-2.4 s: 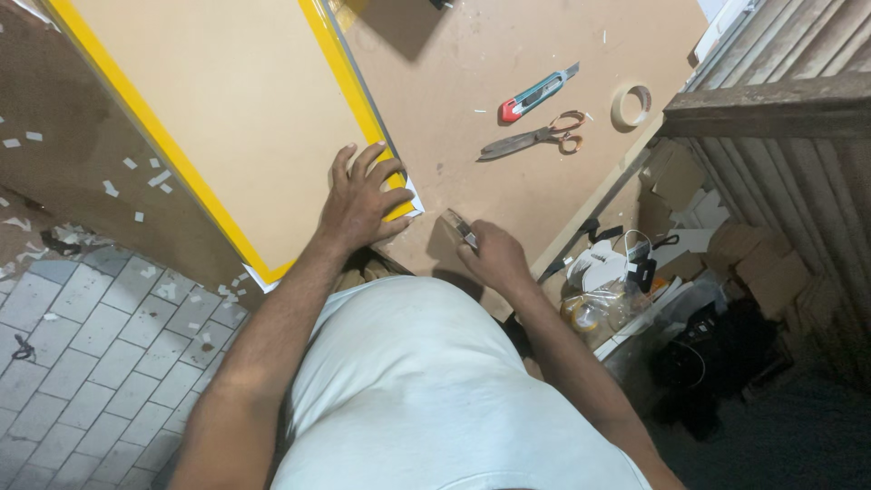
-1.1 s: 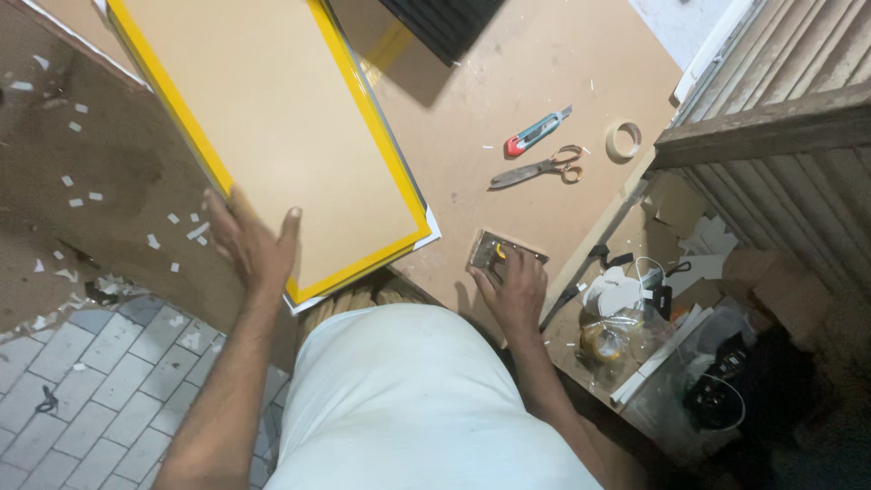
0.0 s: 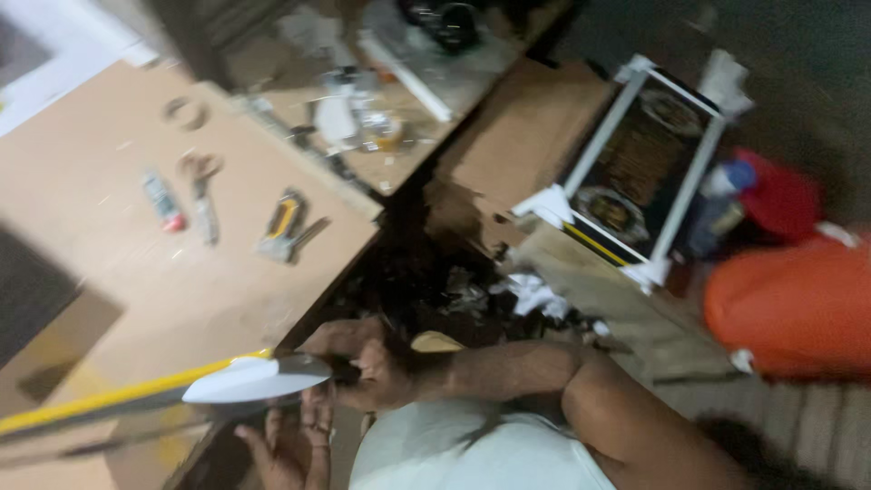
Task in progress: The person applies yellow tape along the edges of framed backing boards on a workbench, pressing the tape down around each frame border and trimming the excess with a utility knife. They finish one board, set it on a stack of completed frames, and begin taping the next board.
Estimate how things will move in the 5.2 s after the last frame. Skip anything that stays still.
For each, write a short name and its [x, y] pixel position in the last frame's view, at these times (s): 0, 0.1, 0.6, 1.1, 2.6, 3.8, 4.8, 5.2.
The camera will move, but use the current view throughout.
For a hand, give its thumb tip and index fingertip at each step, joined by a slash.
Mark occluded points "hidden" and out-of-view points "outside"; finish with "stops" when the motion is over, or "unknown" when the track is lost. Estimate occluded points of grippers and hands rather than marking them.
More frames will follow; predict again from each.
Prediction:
framed board with yellow border and white corners: [122, 408] [217, 353] [472, 157] [698, 87] [676, 156] [569, 207] hidden hidden
left hand: [238, 411]/[276, 376] [268, 354]/[297, 331] [442, 223]/[427, 212] [585, 134]/[577, 117] [517, 232]/[513, 233] [221, 464]/[198, 465] outside outside
right hand: [302, 400]/[294, 365] [361, 366]/[353, 332] [520, 342]/[504, 266] [670, 232]/[671, 227] [629, 317]/[644, 306] [373, 338]/[371, 318] [229, 366]/[206, 334] [149, 349]/[159, 316]

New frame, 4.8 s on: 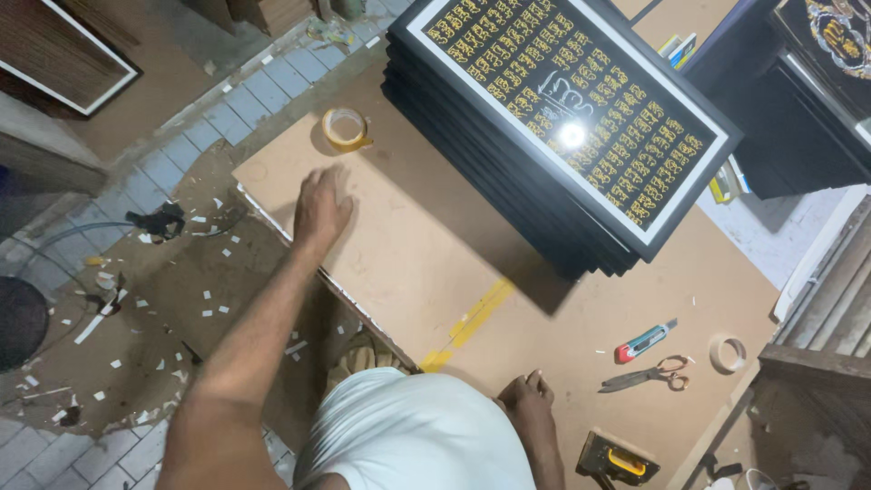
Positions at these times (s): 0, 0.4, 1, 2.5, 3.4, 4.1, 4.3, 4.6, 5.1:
black frame with tan backing board: [565, 109] [565, 109] [545, 86] [389, 288] [389, 309] [414, 322] stops
yellow tape roll: [346, 129] [345, 126] [315, 221] outside [392, 459] [451, 455] [409, 464] [410, 452] [411, 442]
left hand: [358, 195]/[343, 154] [361, 130]/[373, 121] [320, 191]/[316, 189] outside/[342, 480] [408, 466]/[393, 452] [474, 459]/[454, 426] [425, 468]/[420, 458] [429, 455]/[433, 426] [438, 421]/[430, 418]
right hand: [490, 403]/[518, 376] [522, 357]/[546, 354] [662, 225]/[658, 237] [500, 399]/[490, 375] [457, 403]/[426, 376] [499, 396]/[498, 391] [539, 345]/[536, 338] [522, 338]/[522, 334] [517, 327]/[520, 325]

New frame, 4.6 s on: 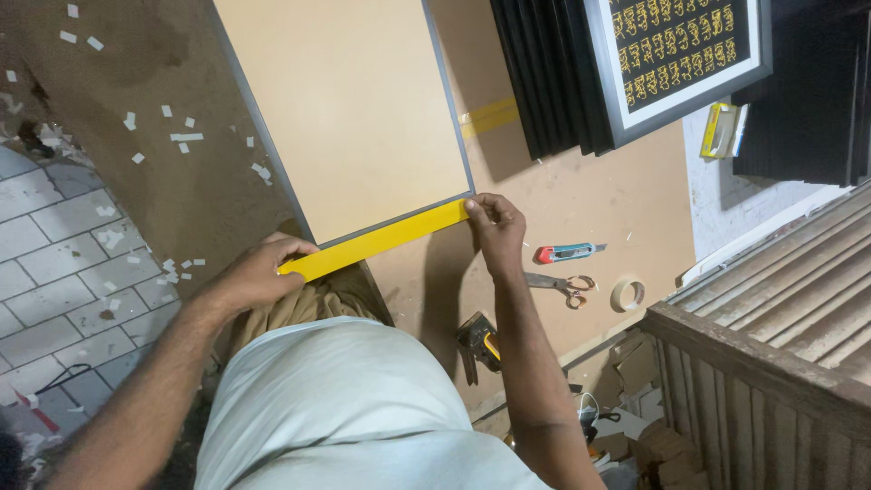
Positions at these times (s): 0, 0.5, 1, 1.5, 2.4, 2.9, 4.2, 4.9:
yellow tape roll: [287, 269] [293, 258] [294, 258] [293, 256] [295, 254] [305, 254] [322, 257] [271, 290]
teal and red utility knife: [566, 252] [566, 252] [566, 252] [566, 252] [566, 252] [565, 253] [354, 250] [373, 137]
left hand: [309, 275]/[325, 249] [333, 242]/[325, 238] [328, 238]/[320, 241] [327, 236]/[318, 240] [330, 234]/[319, 238] [340, 233]/[331, 235] [330, 230]/[331, 231] [309, 262]/[304, 240]
right hand: [466, 195]/[467, 192] [466, 180]/[469, 181] [464, 179]/[470, 180] [464, 180]/[470, 181] [326, 286]/[339, 217] [567, 234]/[596, 243] [353, 275]/[346, 233] [356, 167]/[363, 123]

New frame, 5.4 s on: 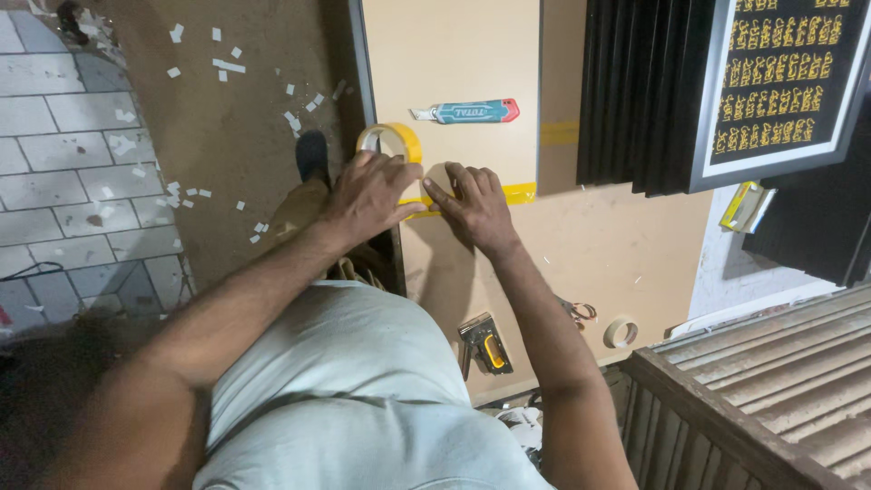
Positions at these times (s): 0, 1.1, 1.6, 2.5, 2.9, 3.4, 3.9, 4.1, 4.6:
black frame with tan backing board: [452, 82] [468, 68] [460, 30] [474, 38] [472, 42] [466, 76] [472, 69] stops
yellow tape roll: [389, 150] [398, 162] [421, 186] outside outside outside outside [371, 7] outside
left hand: [436, 207]/[430, 161] [413, 211]/[433, 183] [436, 233]/[447, 208] outside outside outside outside [372, 15]/[433, 21] outside
right hand: [434, 205]/[415, 173] [417, 207]/[407, 184] [583, 204]/[594, 190] [437, 248]/[455, 249] [437, 237]/[445, 247] [433, 247]/[454, 269] outside/[433, 0] [388, 47]/[405, 53] [398, 288]/[397, 288]

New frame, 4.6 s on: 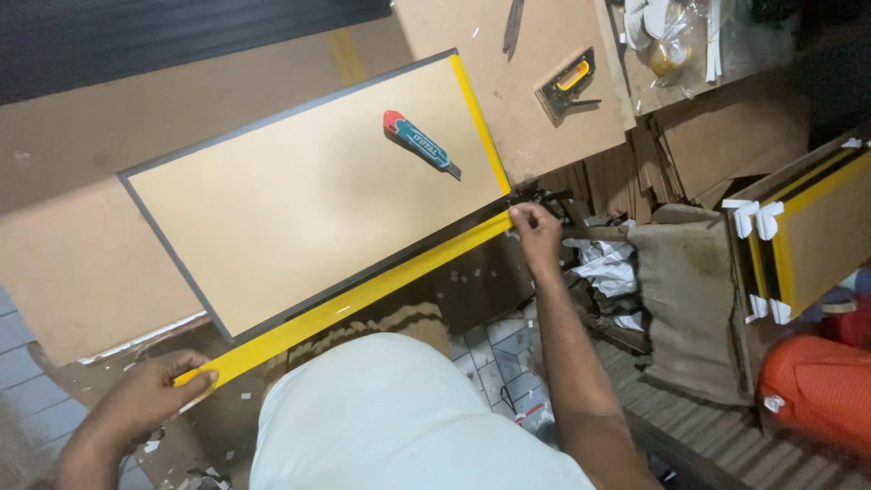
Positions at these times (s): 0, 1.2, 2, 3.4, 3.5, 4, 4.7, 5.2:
yellow tape roll: [188, 381] [208, 359] [207, 355] [200, 349] [202, 349] [197, 346] [196, 360] [189, 368]
teal and red utility knife: [419, 144] [419, 144] [419, 144] [398, 128] [396, 134] [282, 275] [226, 354] [281, 293]
left hand: [219, 370]/[213, 368] [232, 342]/[226, 345] [230, 335]/[223, 341] [226, 324]/[210, 337] [227, 326]/[213, 336] [226, 330]/[215, 329] [198, 335]/[206, 330] [189, 342]/[194, 338]
right hand: [514, 203]/[513, 202] [501, 183]/[504, 182] [495, 182]/[509, 172] [382, 148]/[418, 116] [375, 144]/[406, 126] [291, 288]/[285, 234] [236, 380]/[209, 331] [249, 326]/[260, 272]

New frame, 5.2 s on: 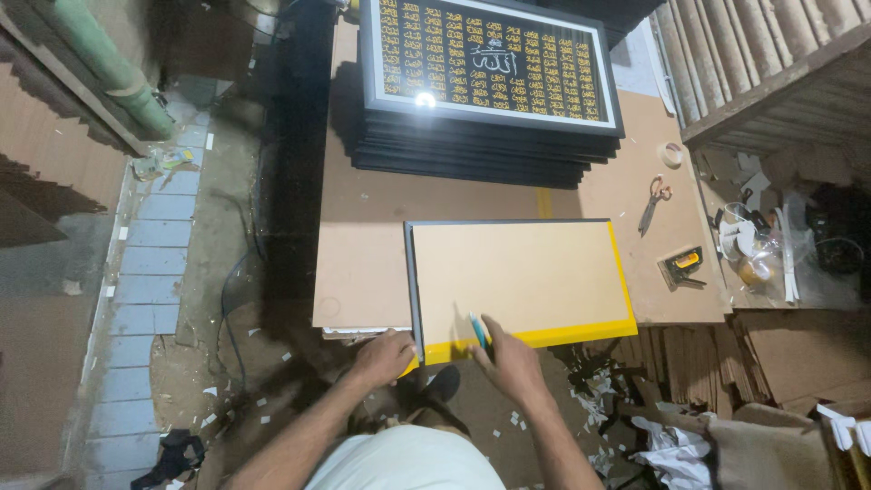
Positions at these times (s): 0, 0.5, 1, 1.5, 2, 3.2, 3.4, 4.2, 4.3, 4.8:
yellow tape roll: [407, 363] [413, 327] [419, 316] [433, 327] [437, 328] [432, 330] [431, 329] [421, 335] [424, 334] [434, 331]
teal and red utility knife: [482, 335] [472, 261] stops
left hand: [420, 342]/[415, 344] [436, 335]/[418, 303] [453, 355]/[445, 313] [464, 354]/[458, 320] [458, 351]/[462, 321] [452, 358]/[448, 326] [452, 357]/[447, 325] [442, 363]/[433, 338] [447, 360]/[436, 332] [456, 354]/[450, 323]
right hand: [469, 345]/[486, 312] [458, 348]/[441, 325] [490, 350]/[476, 335] [647, 330]/[631, 314] [551, 345]/[540, 325] [626, 329]/[619, 317] [570, 335]/[565, 322] [647, 327]/[641, 313] [641, 320]/[640, 308] [496, 379]/[478, 342]

